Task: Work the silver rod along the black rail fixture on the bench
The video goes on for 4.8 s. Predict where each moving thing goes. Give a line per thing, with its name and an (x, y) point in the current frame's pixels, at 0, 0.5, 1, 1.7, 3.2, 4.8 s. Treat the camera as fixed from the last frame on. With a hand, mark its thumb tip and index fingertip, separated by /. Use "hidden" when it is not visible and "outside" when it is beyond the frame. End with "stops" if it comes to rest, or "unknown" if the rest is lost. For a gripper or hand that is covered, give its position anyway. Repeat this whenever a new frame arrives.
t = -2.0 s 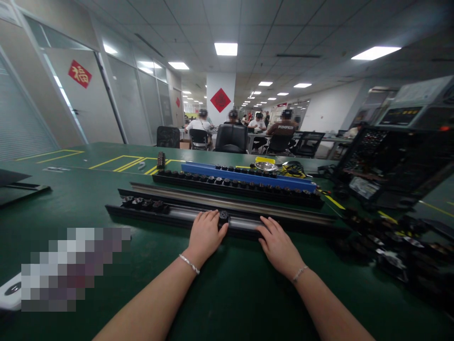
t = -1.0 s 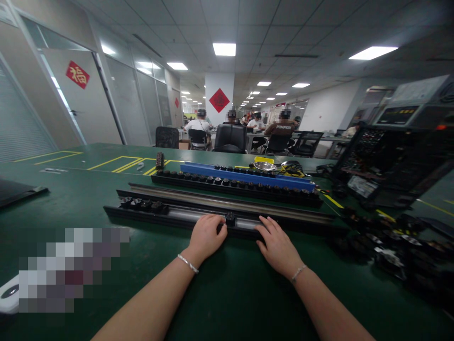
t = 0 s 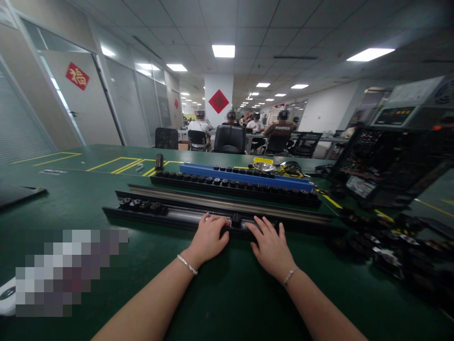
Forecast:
small black round component: (236, 221) (239, 220) (240, 221) (241, 220) (258, 223) (283, 226)
left hand: (226, 233)/(231, 227) (229, 237)/(234, 226) (228, 240)/(235, 226) (230, 243)/(237, 222) (230, 242)/(237, 224) (230, 239)/(235, 226)
right hand: (256, 242)/(246, 225) (256, 243)/(243, 227) (256, 243)/(244, 227) (257, 242)/(245, 228) (264, 235)/(261, 232) (286, 227)/(286, 221)

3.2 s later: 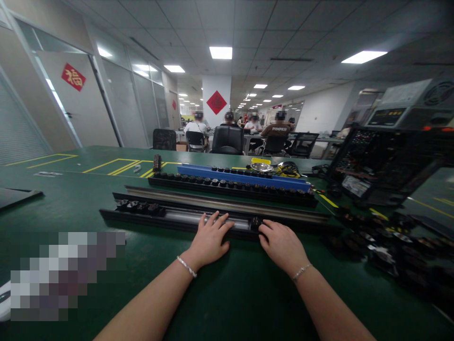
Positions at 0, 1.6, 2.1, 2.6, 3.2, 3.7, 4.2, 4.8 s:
small black round component: (255, 223) (281, 226) hidden hidden hidden hidden hidden hidden
left hand: (228, 243)/(235, 224) (229, 240)/(233, 226) (220, 225)/(222, 219) (218, 225)/(220, 218) (161, 208)/(150, 200) (159, 210)/(152, 204) (161, 209)/(158, 203) (166, 209)/(160, 204)
right hand: (262, 234)/(259, 232) (283, 227)/(283, 221) unknown

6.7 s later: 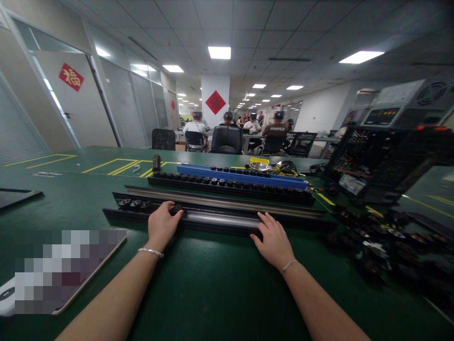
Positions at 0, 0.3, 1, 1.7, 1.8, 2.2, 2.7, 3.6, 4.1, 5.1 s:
small black round component: (175, 210) (176, 210) (179, 210) (184, 211) (185, 210) (186, 211) (188, 211) (194, 212) (198, 213) (209, 215)
left hand: (180, 210)/(173, 204) (179, 213)/(172, 205) (180, 215)/(178, 206) (186, 217)/(182, 206) (187, 218)/(182, 206) (188, 218)/(183, 206) (190, 218)/(187, 207) unknown

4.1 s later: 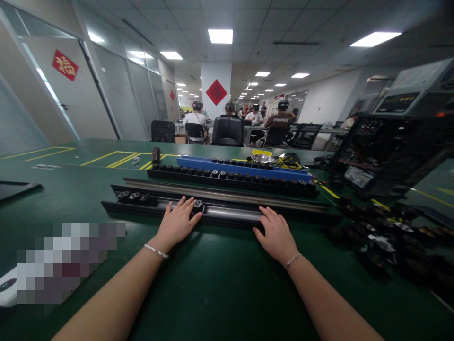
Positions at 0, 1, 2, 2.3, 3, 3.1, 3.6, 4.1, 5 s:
small black round component: (199, 206) (210, 208) (218, 209) (218, 209) (221, 210) (222, 210) (225, 209) (226, 210) (231, 210)
left hand: (200, 214)/(197, 202) (213, 218)/(208, 205) (217, 224)/(215, 211) (217, 225)/(216, 211) (218, 227)/(218, 211) (218, 227)/(218, 211) (219, 228)/(220, 211) (222, 232)/(222, 211) (224, 232)/(227, 211)
right hand: (256, 228)/(256, 223) (256, 228)/(257, 224) (257, 228)/(257, 225) (257, 228)/(257, 225) (257, 228)/(257, 224) (257, 228)/(257, 224) (257, 228)/(257, 224) (257, 228)/(257, 224) (252, 230)/(248, 217)

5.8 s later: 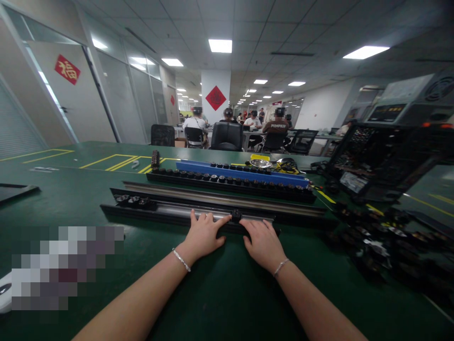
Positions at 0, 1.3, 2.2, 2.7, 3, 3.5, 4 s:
small black round component: (236, 216) (242, 217) (252, 218) (256, 219) (257, 219) (260, 219) (263, 219)
right hand: (246, 236)/(239, 223) (253, 235)/(246, 224) (259, 231)/(256, 229) (258, 230)/(260, 229) (259, 229)/(261, 229) (259, 228)/(264, 230) (262, 225)/(267, 230)

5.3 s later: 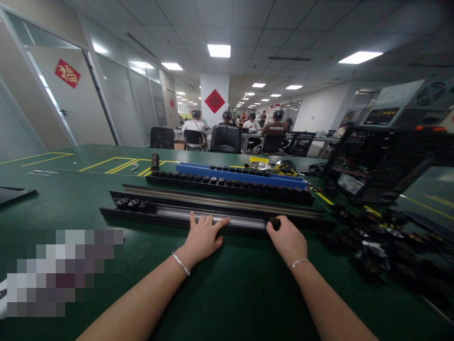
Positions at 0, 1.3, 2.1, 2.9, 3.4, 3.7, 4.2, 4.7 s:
small black round component: (275, 223) (293, 227) (309, 229) hidden hidden hidden hidden hidden
small black round component: (151, 208) (151, 208) hidden hidden (156, 205) (158, 206) (158, 207) (160, 208)
left hand: (222, 238)/(229, 218) (222, 236)/(228, 218) (162, 209)/(153, 201) (162, 208)/(154, 201) (161, 209)/(155, 202) (162, 209)/(157, 203) stops
right hand: (271, 222)/(274, 223) (290, 225)/(296, 228) (304, 230)/(309, 226) (311, 231)/(315, 228) (318, 232)/(314, 228) (288, 220)/(287, 211) (259, 237)/(253, 223) (259, 238)/(254, 224)

